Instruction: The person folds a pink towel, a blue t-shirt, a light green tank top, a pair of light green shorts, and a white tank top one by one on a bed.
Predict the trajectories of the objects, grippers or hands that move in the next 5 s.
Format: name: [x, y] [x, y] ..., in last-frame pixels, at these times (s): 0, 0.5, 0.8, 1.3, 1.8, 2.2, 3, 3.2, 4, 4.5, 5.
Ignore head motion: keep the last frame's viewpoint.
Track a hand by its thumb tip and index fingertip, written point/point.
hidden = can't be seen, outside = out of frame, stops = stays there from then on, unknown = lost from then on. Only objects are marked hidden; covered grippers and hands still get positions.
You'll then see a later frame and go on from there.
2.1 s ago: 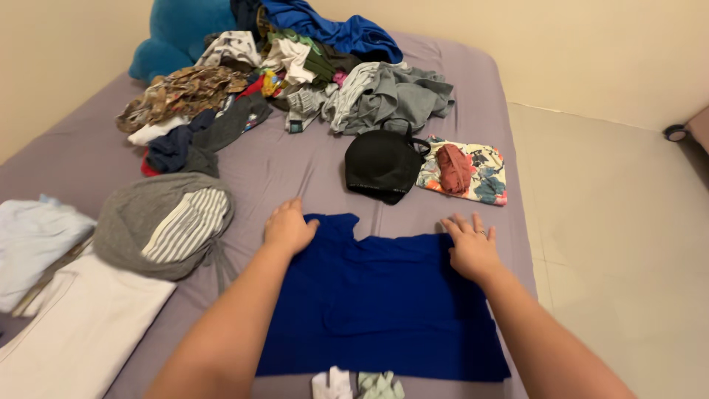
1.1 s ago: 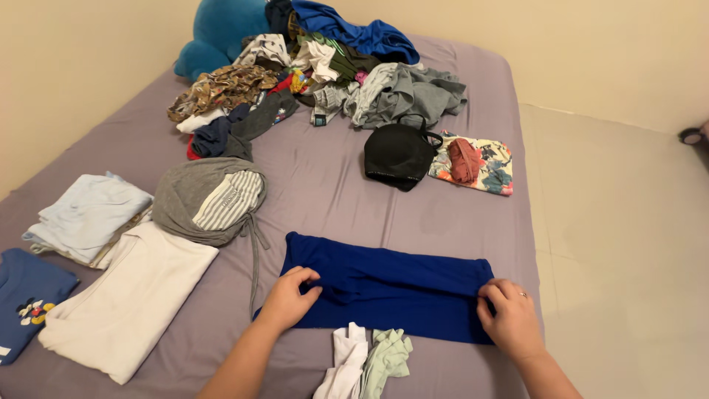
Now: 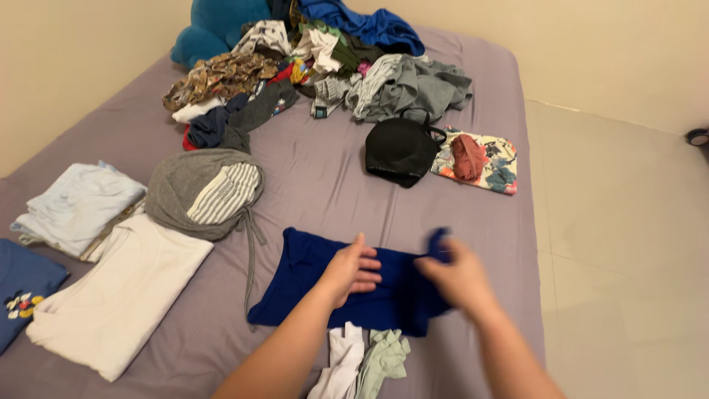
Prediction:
dark blue t-shirt: [371, 286] [347, 289] [347, 287] [330, 288] [330, 278] [332, 281] [331, 270] [292, 276] [243, 287] stops
light green tank top with blue trim: [384, 357] [384, 357] [384, 357] [384, 357] [384, 357] [384, 357] [384, 357] [384, 357] [461, 346] [563, 250] [426, 315]
left hand: [361, 239]/[373, 253] [371, 275]/[361, 264] [357, 277]/[344, 258] [311, 243]/[318, 260] [305, 262]/[299, 256] [313, 276]/[310, 265] [300, 269]/[304, 263] [261, 274]/[260, 270] outside/[421, 391] [491, 327]/[479, 292] [334, 326]/[336, 301]
right hand: [422, 262]/[443, 244] [415, 286]/[431, 275] [396, 289]/[411, 283] [333, 269]/[348, 263] [318, 292]/[325, 259] [339, 282]/[374, 259] [322, 323]/[301, 287] [378, 312]/[365, 286] [510, 311]/[500, 295] outside [535, 352]/[529, 324]

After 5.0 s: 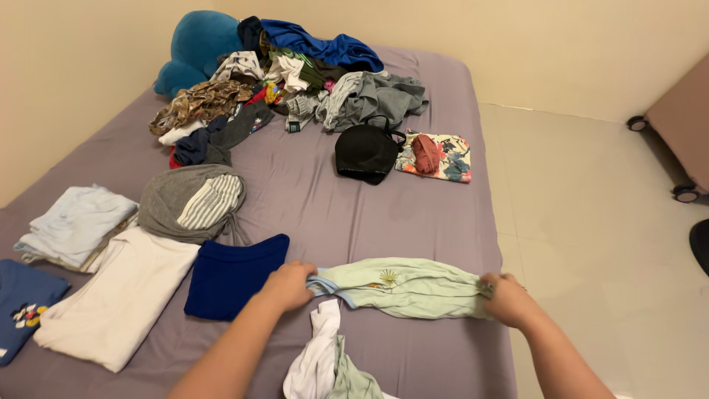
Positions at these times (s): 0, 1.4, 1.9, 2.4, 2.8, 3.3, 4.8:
light green tank top with blue trim: [401, 288] [393, 219] [397, 219] [398, 237] [404, 239] [404, 255] [396, 266]
left hand: [314, 293]/[314, 274] [315, 247]/[315, 233] [356, 234]/[354, 230] [366, 280]/[360, 260] [378, 289]/[378, 278] [351, 285]/[349, 285] [363, 319]/[359, 312]
right hand: [487, 298]/[481, 277] [474, 262]/[478, 261] [472, 232]/[474, 235] [485, 310]/[481, 305] [492, 304]/[493, 310] [483, 324]/[488, 327] [487, 342]/[496, 343]

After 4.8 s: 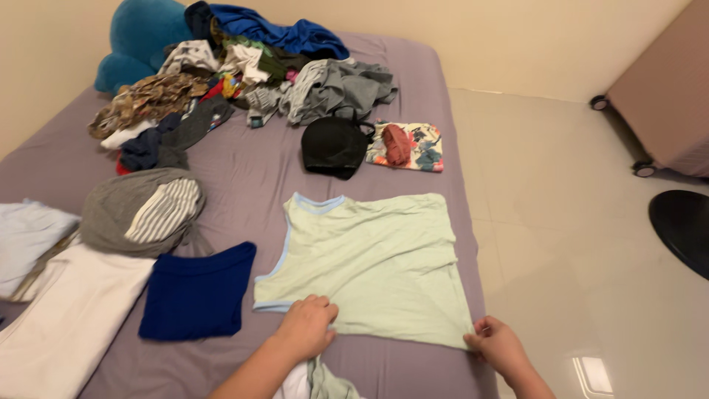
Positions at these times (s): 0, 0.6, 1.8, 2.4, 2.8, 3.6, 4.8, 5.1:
light green tank top with blue trim: [368, 269] [362, 251] [365, 250] [372, 259] [383, 261] [364, 237] [359, 244] [364, 240]
left hand: [336, 330]/[331, 322] [298, 201]/[290, 195] [381, 187]/[378, 178] [394, 177]/[395, 171] [433, 171]/[432, 171] [342, 185]/[338, 175] [285, 184]/[276, 183] [354, 251]/[353, 225]
right hand: [467, 337]/[476, 338] [429, 199]/[428, 188] [454, 306]/[476, 310] [468, 334]/[479, 332] [466, 347]/[477, 351] [414, 228]/[428, 208] [405, 198]/[414, 184] [370, 252]/[376, 227]

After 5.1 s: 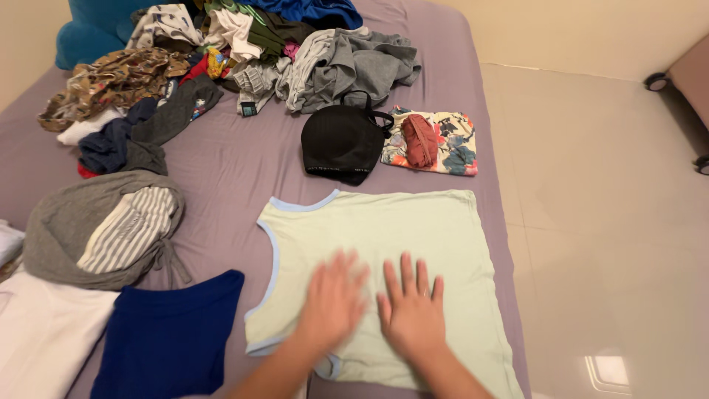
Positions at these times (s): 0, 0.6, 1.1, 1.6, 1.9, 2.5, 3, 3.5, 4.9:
light green tank top with blue trim: [374, 288] [381, 309] [384, 313] [387, 312] [380, 275] [374, 259] [370, 263] [377, 297] [372, 291]
left hand: [361, 302]/[362, 268] [342, 386]/[326, 369] outside/[333, 385] outside/[337, 395] [331, 317]/[333, 304] [272, 321]/[268, 302] [255, 312]/[250, 303] [243, 335]/[234, 332] [272, 231]/[272, 224]
right hand: [382, 298]/[391, 264] [510, 379]/[514, 381] [501, 397]/[512, 389] outside [514, 314]/[507, 311] [489, 290]/[489, 294] [486, 295]/[489, 301] [503, 331]/[511, 333] [465, 230]/[459, 221]

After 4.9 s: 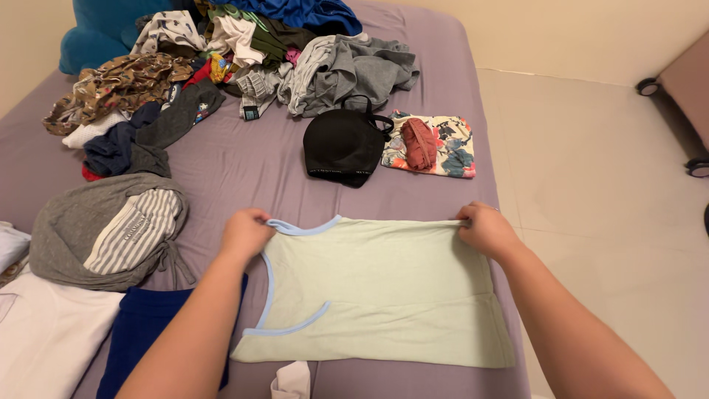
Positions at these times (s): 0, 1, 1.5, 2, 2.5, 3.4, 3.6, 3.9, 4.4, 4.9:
light green tank top with blue trim: [374, 292] [371, 327] [368, 325] [328, 332] [331, 326] [348, 336] [344, 337] [343, 346] [275, 253] [292, 272]
left hand: [273, 232]/[273, 225] [265, 293]/[265, 273] [333, 327]/[341, 316] [327, 283]/[343, 301] [332, 304]/[327, 299] [338, 299]/[341, 307] [335, 312]/[324, 308] [321, 318]/[305, 303] [253, 221]/[303, 232] [282, 252]/[280, 245]
right hand: [467, 230]/[461, 221] [471, 305]/[488, 300] [475, 307]/[494, 291] [390, 311]/[398, 276] [398, 315]/[415, 294] [336, 341]/[347, 315] [353, 337]/[360, 306] [360, 335]/[396, 304] [316, 282]/[307, 229] [299, 319]/[285, 268]

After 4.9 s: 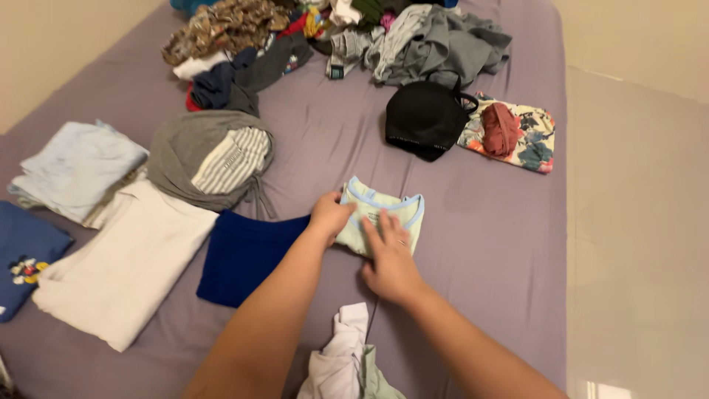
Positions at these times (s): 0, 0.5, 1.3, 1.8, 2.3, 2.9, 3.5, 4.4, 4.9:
light green tank top with blue trim: [380, 219] [308, 187] outside stops
light green shorts: [379, 379] [379, 379] outside outside [518, 371] [462, 348] [487, 364] [577, 394] outside
left hand: [354, 206]/[351, 200] [278, 170]/[268, 154] outside outside/[550, 364] [470, 367]/[472, 328] outside [411, 318]/[410, 301] outside/[482, 398] outside/[544, 398]
right hand: [371, 266]/[367, 217] [391, 360]/[386, 340] [618, 371]/[596, 378] unknown

